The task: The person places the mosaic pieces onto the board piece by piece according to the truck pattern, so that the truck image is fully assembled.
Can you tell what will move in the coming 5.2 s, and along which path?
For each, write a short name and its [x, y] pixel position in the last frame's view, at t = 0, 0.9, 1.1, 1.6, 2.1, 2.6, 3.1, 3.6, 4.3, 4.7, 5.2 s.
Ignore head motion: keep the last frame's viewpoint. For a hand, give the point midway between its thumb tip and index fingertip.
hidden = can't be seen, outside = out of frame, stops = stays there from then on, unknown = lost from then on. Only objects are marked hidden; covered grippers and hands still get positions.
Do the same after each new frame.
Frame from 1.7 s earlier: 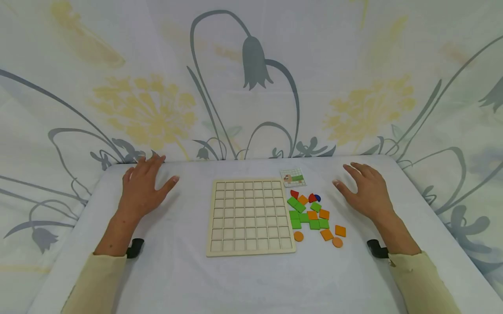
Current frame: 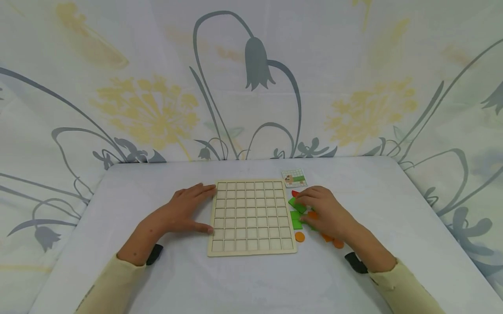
green square tile: [296, 215] [296, 216] [296, 218] [291, 215] [285, 219] stops
right hand: [298, 212] [296, 219] [297, 221] [292, 216] [287, 217] [286, 219] [298, 223] [298, 228] [297, 225] [298, 228] [291, 218]

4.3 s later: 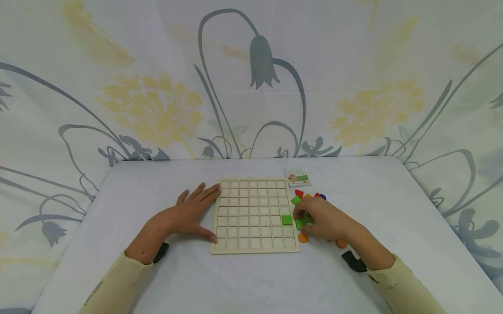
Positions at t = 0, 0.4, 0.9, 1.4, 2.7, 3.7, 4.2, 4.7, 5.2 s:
green square tile: [300, 224] [301, 225] [291, 219] [277, 217] stops
green square tile: [308, 219] hidden hidden hidden hidden [308, 218] [297, 215] [284, 214] [286, 210]
right hand: [300, 225] [301, 227] [294, 218] [279, 216] [294, 203] [307, 219] [299, 215] [286, 211] [287, 206]

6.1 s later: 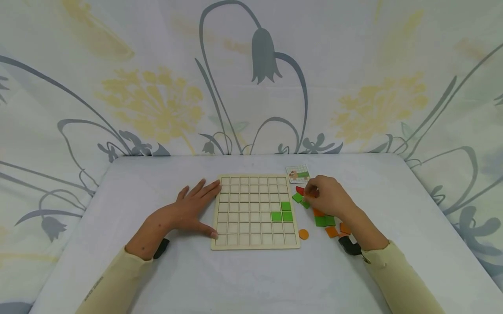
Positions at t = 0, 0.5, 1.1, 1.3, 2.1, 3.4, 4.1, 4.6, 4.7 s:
green square tile: [305, 203] [305, 204] [303, 203] [302, 204] [279, 200] [275, 206] stops
green square tile: [298, 198] [298, 198] [298, 198] [298, 198] hidden [297, 197] [298, 199] [280, 199] [275, 201]
right hand: [306, 198] [306, 202] [304, 202] [304, 201] [279, 196] [297, 194] [300, 199] [284, 195] [278, 198]

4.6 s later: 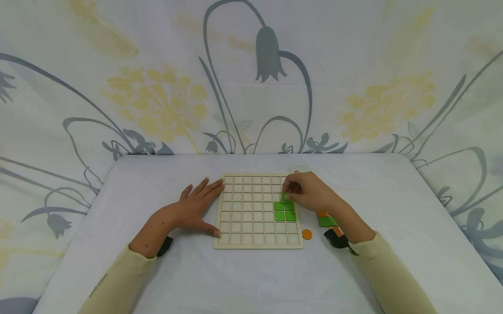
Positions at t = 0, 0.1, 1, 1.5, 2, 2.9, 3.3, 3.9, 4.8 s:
green square tile: [284, 199] [278, 200] [269, 215] stops
green square tile: hidden hidden [325, 204] [325, 204] [325, 205] [316, 201] [293, 199] [271, 205] [268, 206]
right hand: [287, 195] [282, 198] [269, 214] [290, 197] [325, 199] [317, 197] [295, 197] [273, 201] [272, 204]

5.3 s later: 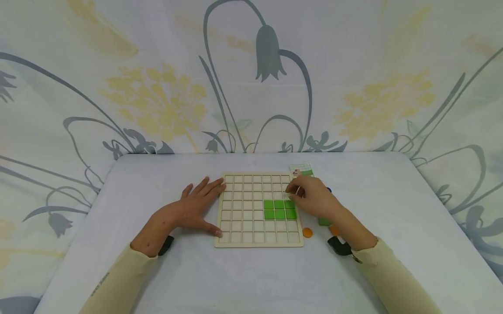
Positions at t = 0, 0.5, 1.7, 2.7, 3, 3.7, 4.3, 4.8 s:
green square tile: [324, 222] [324, 222] [322, 224] [309, 227] [287, 218] [259, 210] [259, 215] [259, 215]
right hand: [290, 195] [318, 201] [321, 224] [313, 225] [291, 214] [261, 207] [260, 210] [285, 210]

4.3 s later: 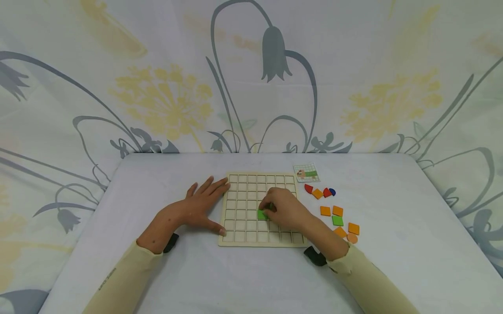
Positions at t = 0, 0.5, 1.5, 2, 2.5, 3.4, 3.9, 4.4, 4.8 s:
green square tile: [338, 221] [338, 221] [337, 219] [327, 214] [289, 204] [262, 205] stops
right hand: [264, 210] [289, 211] [335, 221] [325, 215] [290, 204] [264, 200] [286, 196] [319, 192] [319, 194]

